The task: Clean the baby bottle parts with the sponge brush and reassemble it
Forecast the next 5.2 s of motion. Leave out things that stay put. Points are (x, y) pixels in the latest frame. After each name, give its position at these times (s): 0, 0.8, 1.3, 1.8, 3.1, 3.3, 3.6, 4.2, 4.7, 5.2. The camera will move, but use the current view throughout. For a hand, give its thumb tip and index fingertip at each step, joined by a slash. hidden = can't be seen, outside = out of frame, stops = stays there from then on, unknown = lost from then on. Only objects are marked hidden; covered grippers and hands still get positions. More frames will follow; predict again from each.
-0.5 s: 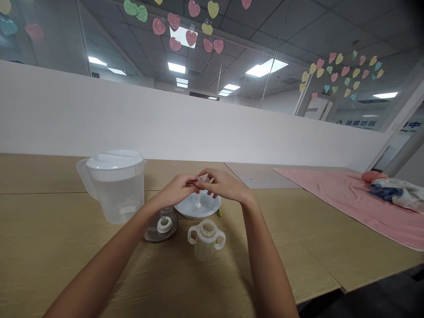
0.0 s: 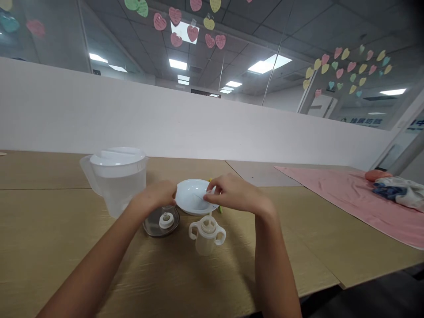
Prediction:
white screw collar ring: (166, 220) (197, 176) (208, 168) (206, 174) (201, 212) (201, 214) (202, 212) hidden hidden hidden
clear bottle nipple with straw: (211, 196) (206, 180) (202, 169) (205, 173) (201, 203) (200, 206) hidden hidden hidden hidden
baby bottle with two handles: (207, 236) (207, 236) (207, 236) (207, 236) (200, 226) stops
left hand: (175, 203)/(178, 202) (194, 174)/(193, 178) (197, 166)/(199, 171) (203, 176)/(204, 175) (207, 231)/(196, 209) (207, 231)/(196, 209) (207, 231)/(197, 211) (205, 227)/(199, 213) (206, 227)/(200, 215) (205, 224)/(201, 209)
right hand: (208, 196)/(209, 198) (190, 182)/(192, 154) (199, 174)/(191, 156) (201, 176)/(199, 176) (204, 212)/(196, 207) (201, 208)/(198, 207) (196, 210)/(200, 203) (190, 214)/(195, 202) (191, 215)/(193, 205) (189, 215)/(190, 203)

